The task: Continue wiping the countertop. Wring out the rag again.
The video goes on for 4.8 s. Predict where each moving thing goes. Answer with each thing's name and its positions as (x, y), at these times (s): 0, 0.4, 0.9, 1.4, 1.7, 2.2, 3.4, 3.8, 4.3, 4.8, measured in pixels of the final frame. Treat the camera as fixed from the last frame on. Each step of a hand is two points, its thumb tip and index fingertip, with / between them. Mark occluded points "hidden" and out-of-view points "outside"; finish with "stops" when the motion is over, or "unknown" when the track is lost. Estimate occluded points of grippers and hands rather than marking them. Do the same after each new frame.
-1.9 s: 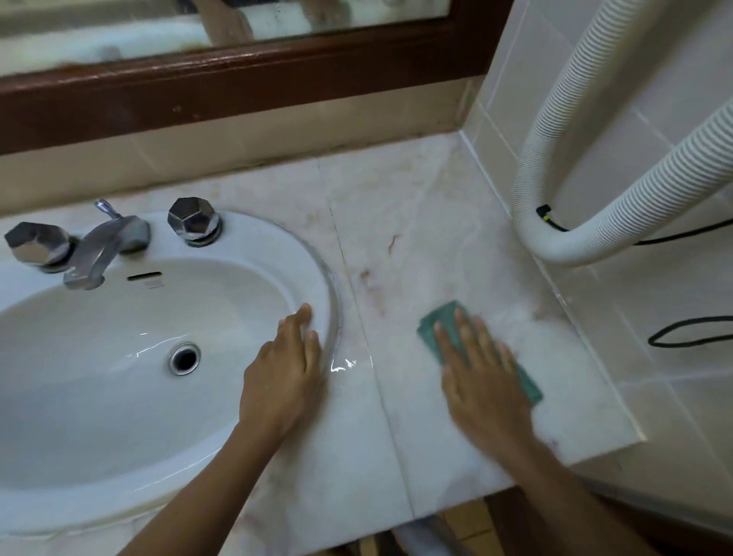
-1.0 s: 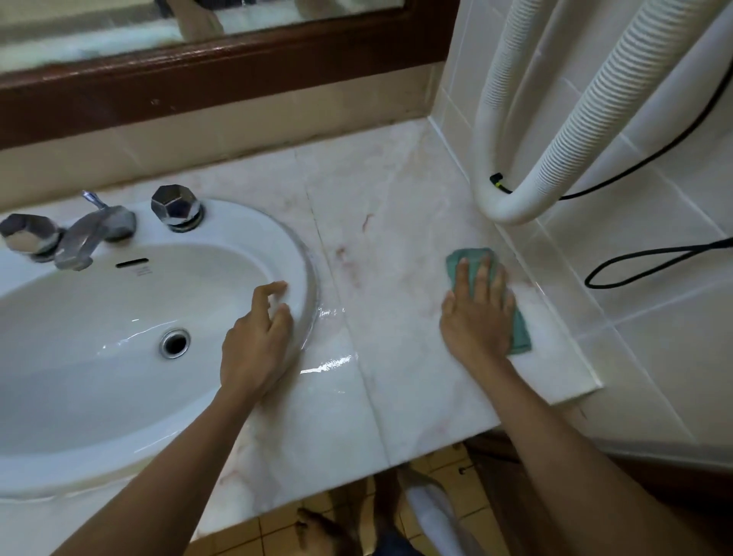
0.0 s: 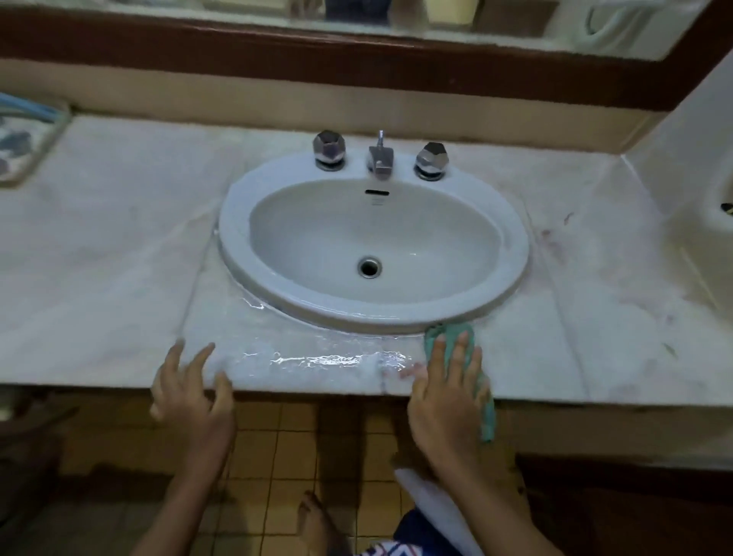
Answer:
green cleaning rag: (460, 378) (287, 361) (199, 261) (177, 211) (127, 302) (26, 217) (252, 309) (389, 268) (420, 196) (394, 185)
left hand: (222, 376)/(215, 350) (99, 367)/(71, 355) (25, 343)/(1, 336) outside outside outside (208, 340)/(218, 296) (364, 255)/(368, 219) (390, 175)/(381, 174) (388, 211)/(379, 198)
right hand: (425, 373)/(446, 338) (236, 362)/(264, 320) (154, 265)/(175, 231) (147, 217)/(153, 191) (111, 334)/(81, 306) outside (263, 285)/(246, 289) unknown

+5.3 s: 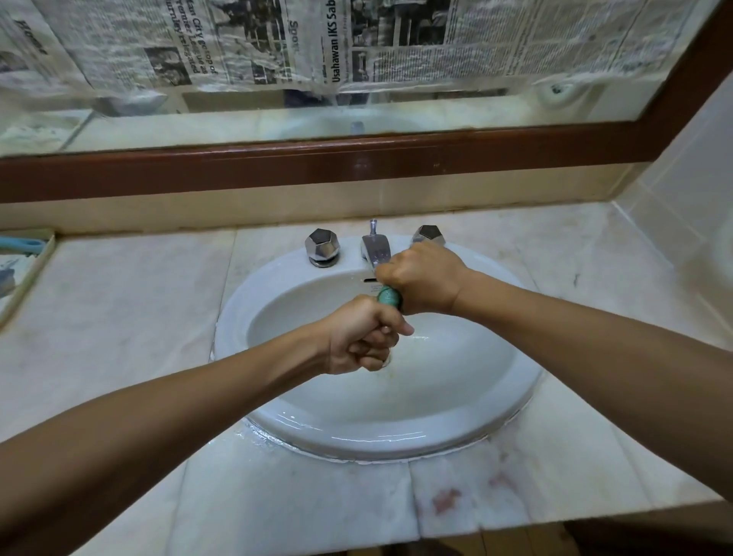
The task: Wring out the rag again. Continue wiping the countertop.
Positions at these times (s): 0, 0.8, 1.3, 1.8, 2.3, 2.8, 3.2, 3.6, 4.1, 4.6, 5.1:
green cleaning rag: (389, 299) (458, 445) (706, 456) (694, 365) (664, 389) (624, 285) (632, 408) (603, 303) (704, 332) (672, 421) (621, 434)
left hand: (404, 333)/(379, 323) (429, 430)/(441, 404) (531, 377)/(536, 356) (549, 344)/(513, 318) (550, 343)/(515, 318) (546, 342)/(513, 318) (542, 339)/(514, 318) (541, 339)/(515, 319) (541, 341)/(512, 320) (540, 341)/(514, 321) (545, 340)/(519, 323)
right hand: (410, 306)/(406, 291) (450, 436)/(466, 462) (678, 454)/(688, 456) (707, 386)/(703, 358) (633, 404)/(629, 363) (593, 282)/(600, 258) (607, 433)/(590, 380) (574, 299)/(580, 276) (676, 325)/(673, 305) (641, 435)/(626, 385) (593, 458)/(583, 401)

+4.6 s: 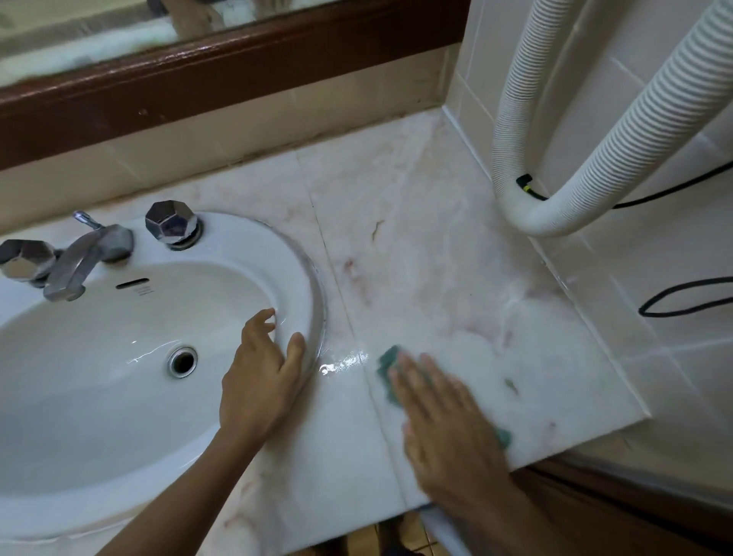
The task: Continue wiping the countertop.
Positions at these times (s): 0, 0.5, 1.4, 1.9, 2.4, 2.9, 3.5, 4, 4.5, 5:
green cleaning rag: (440, 401) (377, 433) (443, 350) outside (347, 446) (222, 528) outside outside outside outside
left hand: (294, 335)/(271, 312) (294, 334)/(274, 314) (230, 449)/(230, 410) (53, 544)/(71, 485) (70, 528)/(85, 489) (62, 534)/(92, 483) outside outside outside outside
right hand: (405, 425)/(396, 366) (337, 473)/(332, 404) (403, 355)/(415, 310) outside/(187, 508) (336, 463)/(343, 404) outside/(216, 504) outside outside outside outside

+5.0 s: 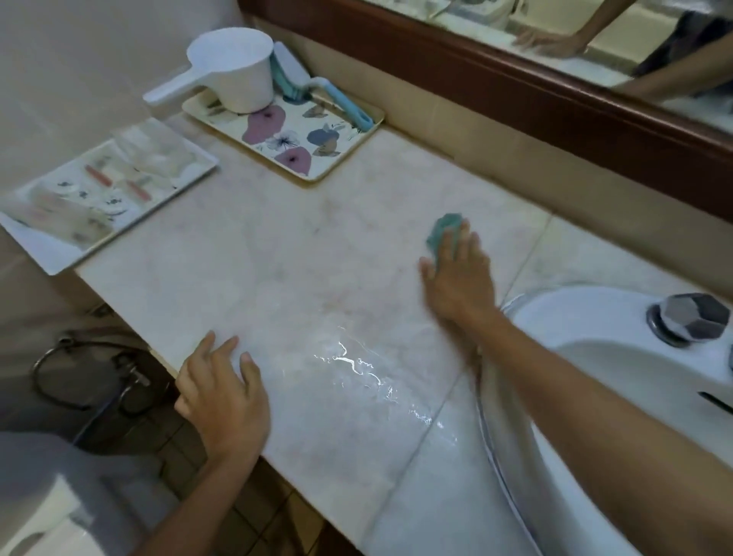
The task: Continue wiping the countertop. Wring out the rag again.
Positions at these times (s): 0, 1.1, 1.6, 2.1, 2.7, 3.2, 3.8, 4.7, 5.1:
green cleaning rag: (455, 254) (384, 356) (271, 424) (368, 389) outside outside outside outside outside
left hand: (245, 361)/(234, 345) (213, 375)/(229, 350) (213, 379)/(222, 345) (228, 387)/(226, 350) outside outside outside outside outside
right hand: (426, 259)/(451, 233) (375, 374)/(368, 326) (253, 448)/(263, 390) (347, 395)/(375, 348) outside outside outside outside outside

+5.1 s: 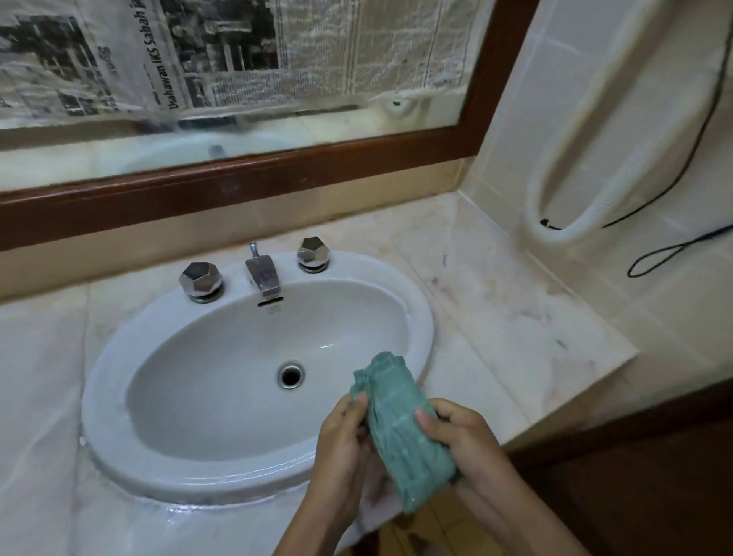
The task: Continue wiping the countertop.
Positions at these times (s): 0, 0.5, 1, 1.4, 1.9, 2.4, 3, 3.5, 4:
green cleaning rag: (403, 430) (523, 390) (522, 308) (518, 316) (448, 261) (487, 266) (508, 302) (524, 355) (509, 383)
left hand: (369, 394)/(388, 395) (455, 378)/(449, 367) (438, 324)/(416, 301) (437, 329)/(413, 305) (444, 312)/(419, 303) (439, 309)/(421, 302) (429, 314)/(423, 303) (433, 313)/(425, 301) (428, 316)/(424, 303)
right hand: (410, 416)/(401, 418) (530, 394)/(519, 376) (499, 315)/(502, 295) (510, 331)/(490, 309) (433, 267)/(431, 245) (471, 265)/(471, 247) (491, 310)/(484, 286) (510, 376)/(493, 339) (496, 407)/(478, 364)

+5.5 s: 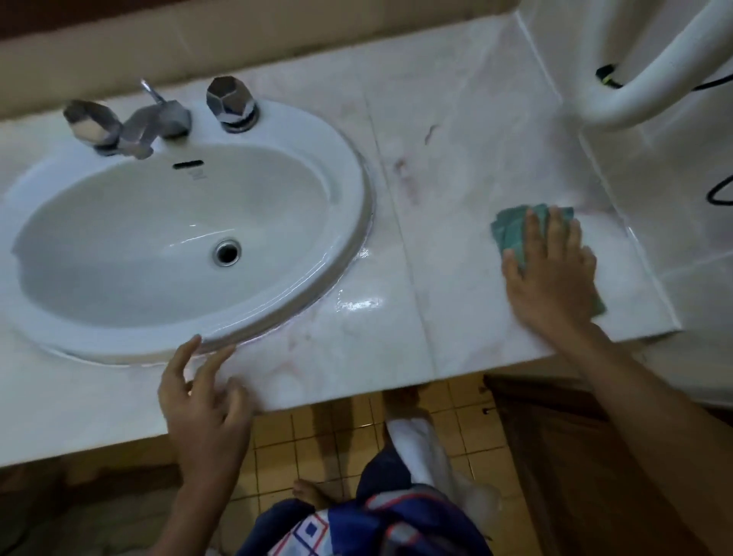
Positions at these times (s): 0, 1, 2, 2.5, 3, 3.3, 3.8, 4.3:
green cleaning rag: (546, 261) (303, 372) (10, 427) outside outside outside outside outside
left hand: (235, 380)/(231, 350) (184, 422)/(175, 386) outside outside outside outside outside outside
right hand: (515, 250)/(539, 213) (265, 372)/(297, 322) outside outside outside outside outside outside

